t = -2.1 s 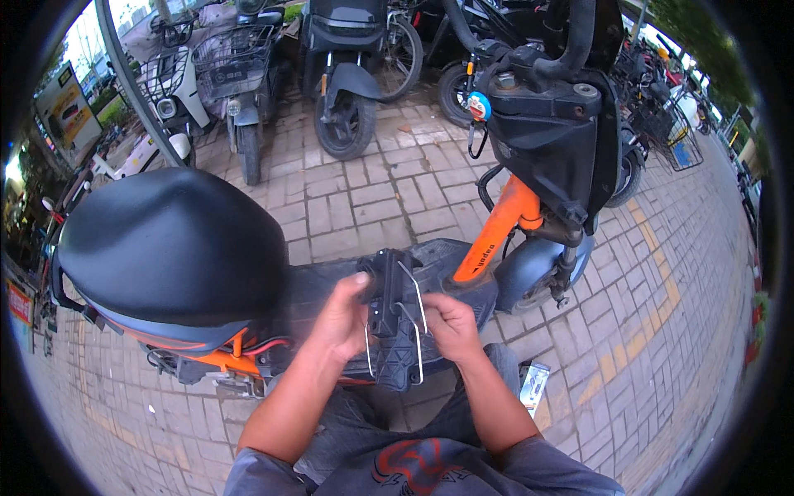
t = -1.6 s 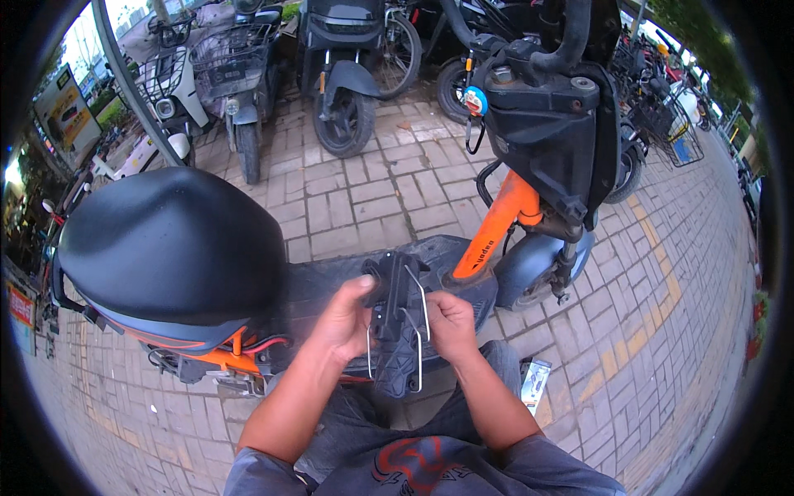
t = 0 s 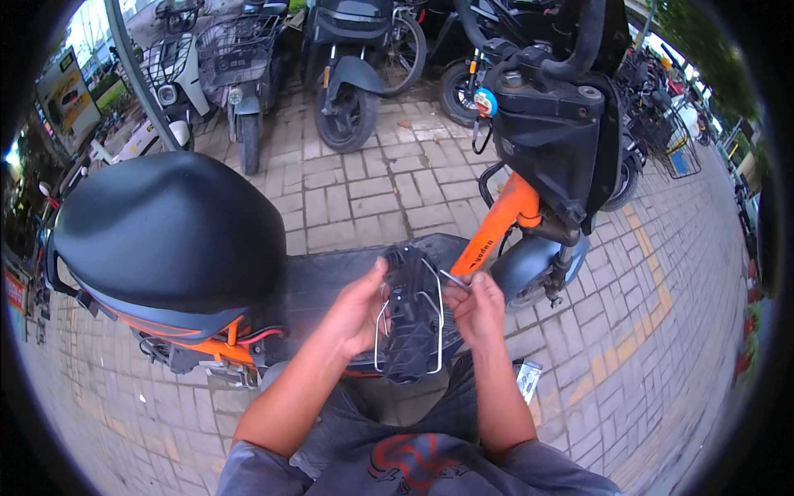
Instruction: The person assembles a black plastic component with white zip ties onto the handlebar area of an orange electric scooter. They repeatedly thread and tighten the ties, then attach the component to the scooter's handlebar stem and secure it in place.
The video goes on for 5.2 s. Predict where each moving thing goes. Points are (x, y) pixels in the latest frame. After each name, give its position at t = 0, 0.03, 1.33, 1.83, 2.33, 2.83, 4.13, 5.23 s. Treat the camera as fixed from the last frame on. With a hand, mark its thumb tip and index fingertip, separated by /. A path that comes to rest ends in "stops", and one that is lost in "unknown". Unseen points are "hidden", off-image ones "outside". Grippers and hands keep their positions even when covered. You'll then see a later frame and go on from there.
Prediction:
black plastic holder with silver wire arms: (408, 312) (408, 315) (378, 296) (387, 300) (406, 302) (406, 333) (507, 37) hidden
small silver hex key: (454, 279) (460, 278) (448, 291) (448, 308) hidden hidden (495, 291) (424, 319)
left hand: (378, 257)/(404, 268) (381, 256)/(408, 268) (344, 252)/(400, 252) (375, 262)/(392, 248) (386, 261)/(400, 255) (415, 262)/(430, 289) (531, 51)/(509, 48) (557, 34)/(557, 54)
right hand: (474, 279)/(463, 283) (481, 276)/(469, 281) (423, 301)/(425, 300) (422, 317)/(429, 287) (436, 316)/(437, 300) (451, 303)/(440, 282) (481, 298)/(475, 287) (415, 335)/(424, 334)

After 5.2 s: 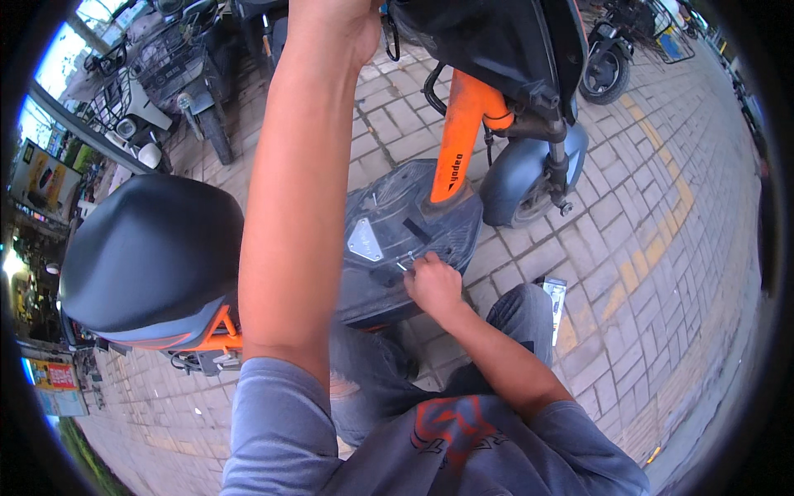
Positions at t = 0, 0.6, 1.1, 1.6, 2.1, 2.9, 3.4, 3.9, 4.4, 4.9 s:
small black plastic clamp piece: (417, 231) (412, 223) (410, 209) outside outside outside outside outside outside outside
right hand: (410, 276)/(420, 273) (428, 242)/(418, 233) (420, 217)/(417, 204) outside outside outside outside outside outside outside

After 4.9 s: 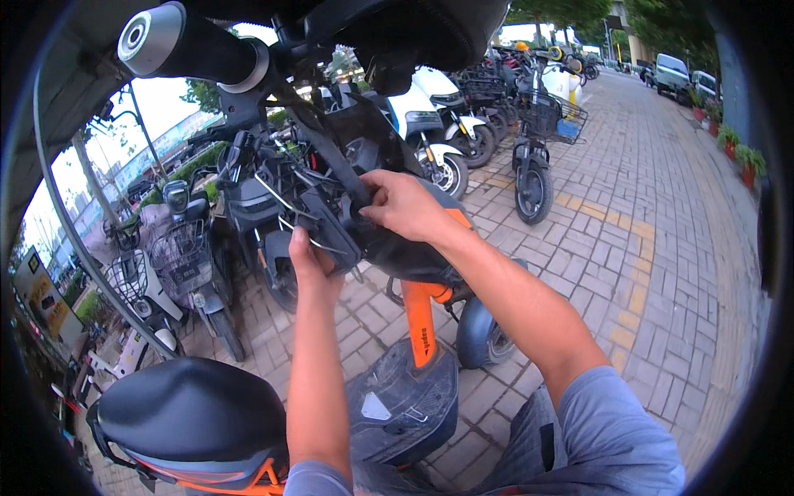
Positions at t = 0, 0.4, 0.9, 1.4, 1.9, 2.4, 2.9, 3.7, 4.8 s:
black plastic holder with silver wire arms: (315, 213) (331, 220) (329, 225) (329, 216) (329, 216) (328, 222) stops
left hand: (289, 225)/(329, 205) (317, 239)/(339, 208) (315, 240)/(341, 208) (328, 241)/(334, 206) (321, 233)/(329, 202) (313, 237)/(341, 210) (329, 246)/(344, 209) (333, 256)/(338, 214) (325, 240)/(331, 205)

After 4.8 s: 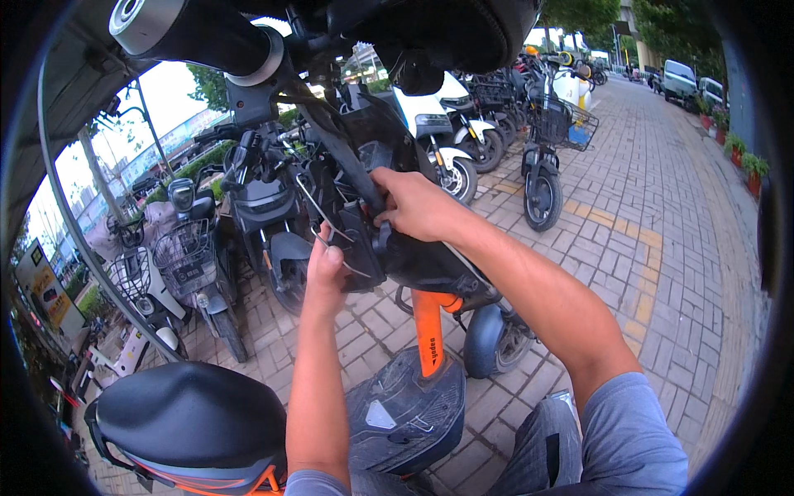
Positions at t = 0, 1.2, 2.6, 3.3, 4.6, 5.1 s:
black plastic holder with silver wire arms: (340, 229) (339, 222) (330, 207) (332, 208) (327, 205) (327, 202)
left hand: (335, 249)/(341, 210) (337, 252)/(337, 213) (324, 212)/(334, 212) (335, 217)/(337, 213) (348, 219)/(338, 208) (356, 219)/(343, 209)

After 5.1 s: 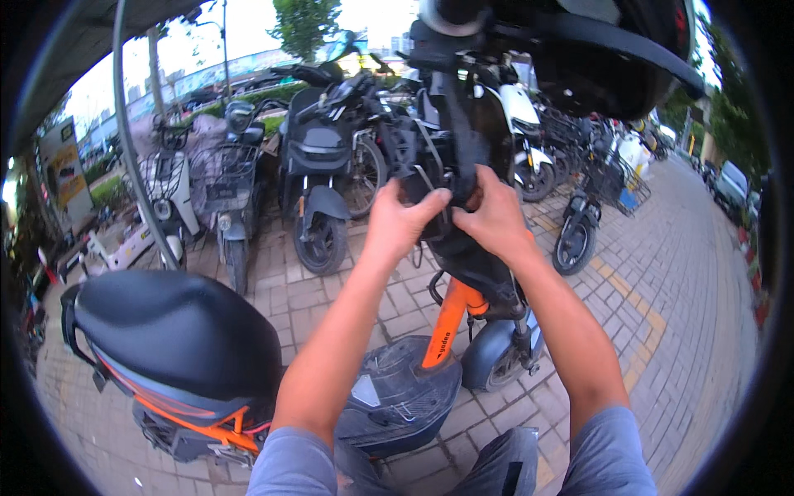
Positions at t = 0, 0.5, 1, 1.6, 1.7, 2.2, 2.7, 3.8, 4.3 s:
left hand: (445, 193)/(427, 180) (444, 189)/(429, 190) (444, 189)/(427, 187) (444, 189)/(429, 187) (436, 184)/(425, 193) (434, 185)/(427, 186) (423, 173)/(429, 193) (410, 171)/(412, 178) (441, 209)/(429, 193)
right hand: (458, 209)/(468, 178) (461, 208)/(472, 179) (459, 209)/(470, 179) (459, 210)/(470, 178) (458, 209)/(469, 178) (456, 211)/(465, 179) (455, 211)/(464, 179) (473, 206)/(462, 173) (475, 202)/(457, 171)

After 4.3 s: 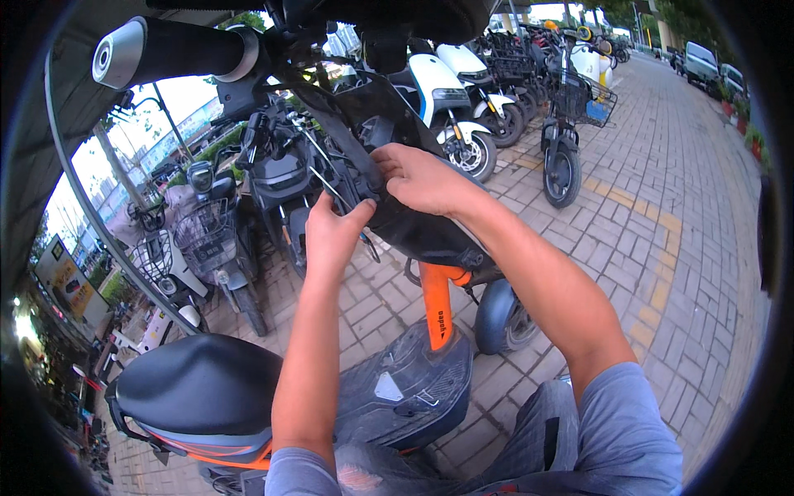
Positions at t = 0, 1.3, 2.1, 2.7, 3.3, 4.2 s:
small black plastic clamp piece: hidden (386, 163) (395, 169) hidden hidden (388, 181)
small silver screw: hidden (421, 399) (421, 399) (421, 399) (413, 338) (392, 178)
left hand: (367, 205)/(355, 193) (379, 193)/(327, 203) (382, 194)/(338, 201) (379, 190)/(346, 211) (381, 190)/(335, 193) (378, 194)/(333, 205)
right hand: (396, 186)/(371, 162) (394, 175)/(379, 148) (407, 181)/(402, 152) (448, 365)/(445, 360) (405, 412)/(404, 406) (391, 183)/(391, 186)

